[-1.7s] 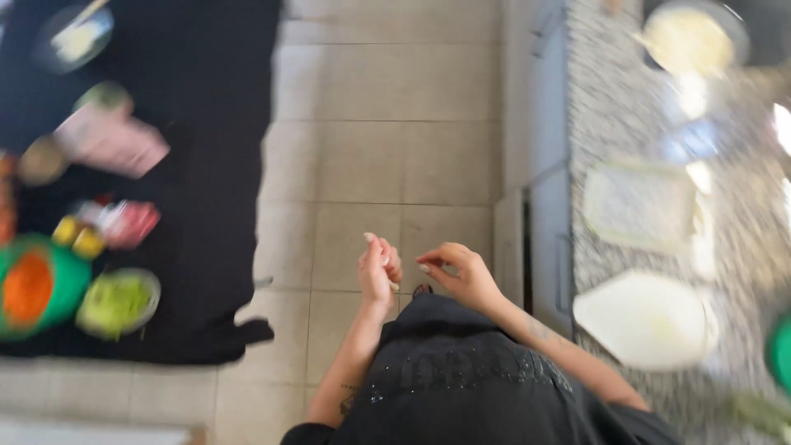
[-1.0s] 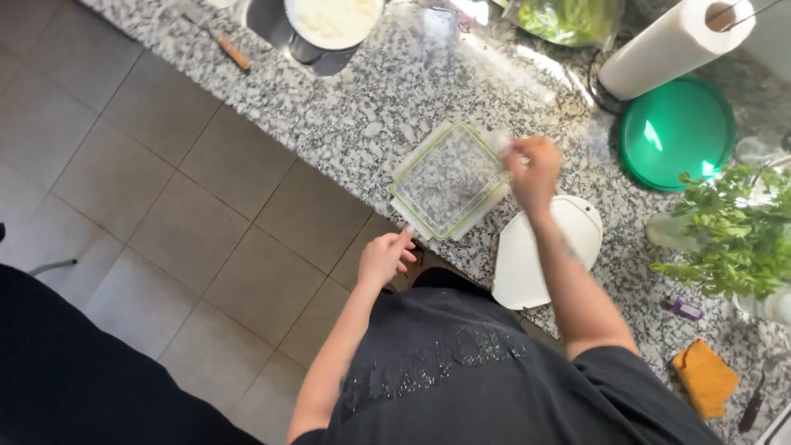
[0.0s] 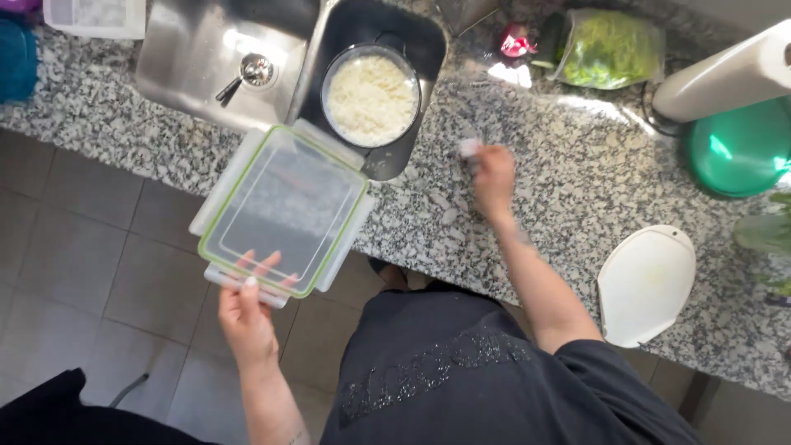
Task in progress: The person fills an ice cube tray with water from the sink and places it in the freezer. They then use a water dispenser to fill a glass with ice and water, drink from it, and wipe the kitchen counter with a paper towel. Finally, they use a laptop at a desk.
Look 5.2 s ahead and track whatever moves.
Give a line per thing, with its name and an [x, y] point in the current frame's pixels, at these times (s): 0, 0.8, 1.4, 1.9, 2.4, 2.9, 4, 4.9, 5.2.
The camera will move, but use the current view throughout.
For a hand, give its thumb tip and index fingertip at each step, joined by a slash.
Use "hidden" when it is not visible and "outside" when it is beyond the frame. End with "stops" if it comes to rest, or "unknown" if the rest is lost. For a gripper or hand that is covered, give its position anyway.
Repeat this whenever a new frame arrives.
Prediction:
clear container lid with green seal: [284, 211] [275, 258] [272, 264] [268, 284] [283, 275] [291, 266] [289, 283] [287, 291] [272, 314]
crumpled white paper towel: [470, 148] [447, 70] [449, 148] [460, 117] [432, 236] [474, 156] [517, 93] [488, 198] [426, 222]
left hand: [254, 276]/[253, 253] [257, 329]/[252, 307] [252, 343]/[247, 320] [252, 362]/[246, 339] [262, 349]/[257, 326] [270, 339]/[265, 317] [274, 359]/[268, 335] [254, 371]/[252, 342] [238, 392]/[238, 362]
right hand: [485, 156]/[476, 153] [466, 83]/[446, 70] [459, 145]/[452, 133] [464, 139]/[453, 134] [448, 229]/[436, 231] [484, 161]/[480, 154] [531, 112]/[515, 114] [487, 217]/[486, 204] [427, 222]/[421, 226]

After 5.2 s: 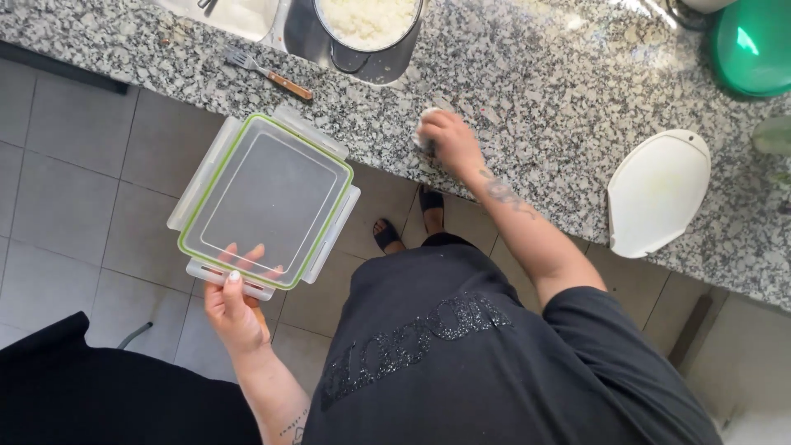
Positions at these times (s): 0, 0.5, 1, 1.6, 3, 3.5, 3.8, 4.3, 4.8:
clear container lid with green seal: [266, 201] [284, 189] [292, 191] [325, 161] [323, 121] [320, 117] [311, 120] [292, 127] [274, 160]
crumpled white paper towel: [428, 126] [549, 166] [496, 182] [437, 165] [426, 146] [510, 12] outside [403, 105] [403, 140]
left hand: [233, 274]/[232, 249] [240, 258]/[242, 233] [245, 254]/[246, 229] [274, 219]/[274, 195] [289, 189]/[285, 169] [290, 178]/[285, 160] [281, 183]/[277, 165] [270, 189]/[265, 174] [258, 227]/[253, 209]
right hand: [429, 126]/[422, 131] [550, 174]/[541, 170] [495, 180]/[487, 184] [453, 172]/[443, 164] [446, 143]/[433, 133] [524, 23]/[495, 15] [520, 4]/[510, 11] [424, 97]/[402, 92] [421, 126]/[404, 124]

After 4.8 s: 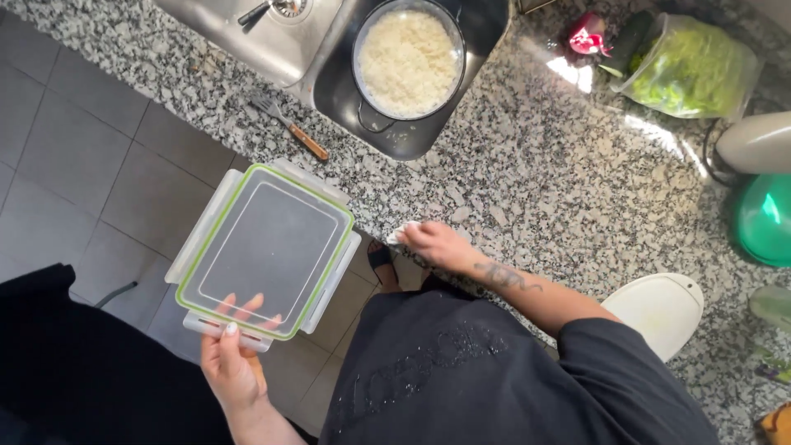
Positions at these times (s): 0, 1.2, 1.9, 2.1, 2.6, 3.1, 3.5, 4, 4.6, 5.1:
clear container lid with green seal: [266, 251] [344, 240] [213, 275] [110, 311] [26, 246] [69, 7] outside outside outside outside
crumpled white paper towel: [402, 234] [557, 235] [566, 333] [465, 266] [455, 207] [270, 41] [187, 36] [172, 36] [114, 9] [187, 120]
left hand: [233, 325]/[234, 299] [294, 308]/[296, 278] [143, 349]/[156, 316] [55, 389]/[66, 354] outside outside/[5, 35] outside outside outside outside
right hand: [422, 223]/[405, 220] [562, 243]/[552, 243] [546, 347]/[554, 330] [449, 289]/[459, 270] [447, 225]/[447, 214] [278, 46]/[271, 36] outside/[186, 18] [167, 10]/[186, 19] outside [193, 112]/[200, 109]

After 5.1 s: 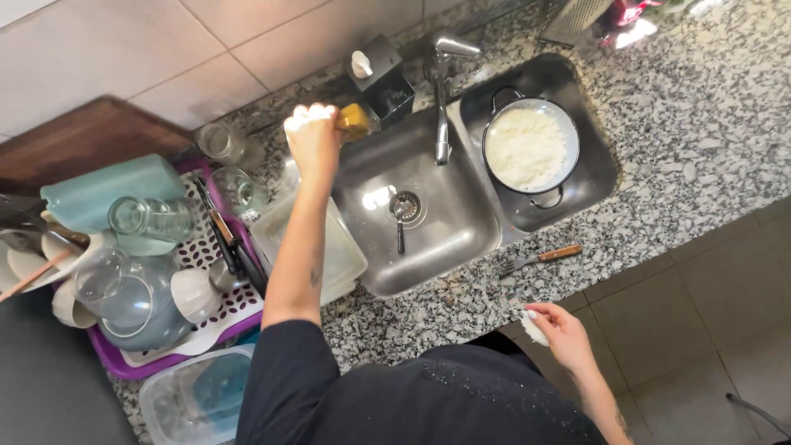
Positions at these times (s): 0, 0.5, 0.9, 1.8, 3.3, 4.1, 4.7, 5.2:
crumpled white paper towel: [534, 328] [558, 322] [636, 351] outside outside outside hidden hidden
yellow sponge: [352, 119] [411, 86] [417, 92] hidden hidden hidden hidden hidden
left hand: [342, 138]/[337, 121] [407, 104]/[404, 85] [422, 124]/[417, 93] outside outside outside outside outside
right hand: [533, 318]/[523, 313] [541, 314]/[533, 308] [594, 324]/[584, 318] outside outside outside outside outside

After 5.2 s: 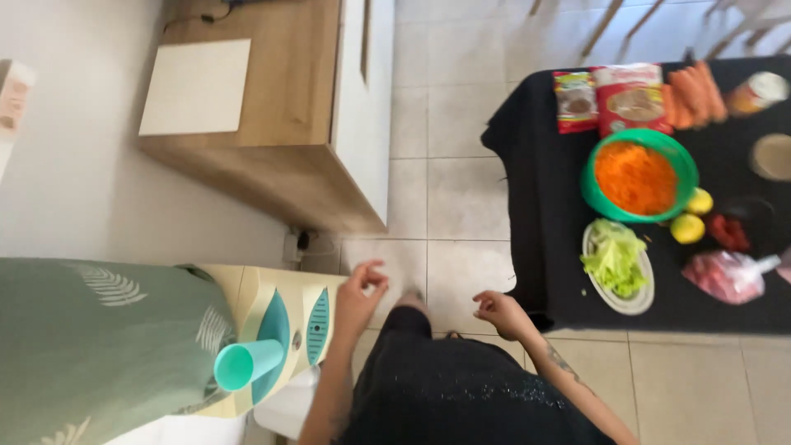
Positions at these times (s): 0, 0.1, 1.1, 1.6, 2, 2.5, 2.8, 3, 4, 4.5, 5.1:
left hand: [385, 287]/[380, 264] [352, 222]/[345, 202] [263, 63]/[249, 61] [259, 47]/[260, 54] [263, 47]/[268, 52] [265, 51]/[271, 55] [265, 55]/[272, 59] [264, 56]/[271, 60] [266, 63]/[258, 68] [269, 71]/[261, 72] [270, 72]/[261, 71]
right hand: [478, 319]/[474, 303] [463, 272]/[460, 259] outside outside outside outside outside outside outside outside outside

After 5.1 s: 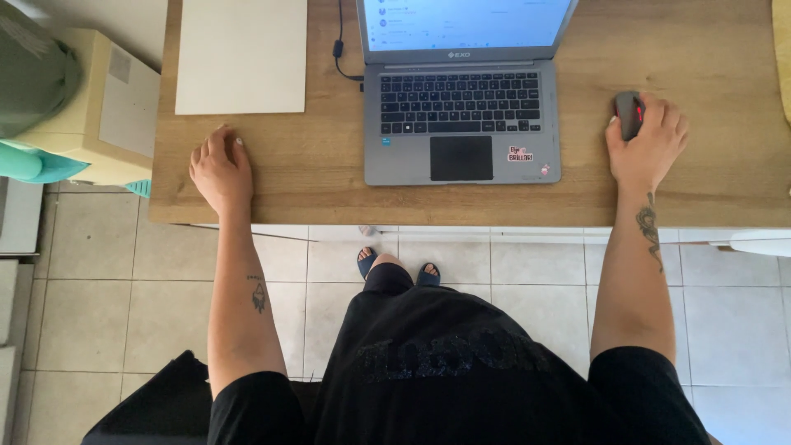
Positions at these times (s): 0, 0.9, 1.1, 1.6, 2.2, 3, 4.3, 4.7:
right hand: [618, 121]/[642, 99] [616, 120]/[624, 101] [616, 120]/[624, 101] [615, 119]/[625, 100] [617, 120]/[625, 101] [616, 121]/[624, 101] [616, 121]/[633, 98] [616, 123]/[623, 101]

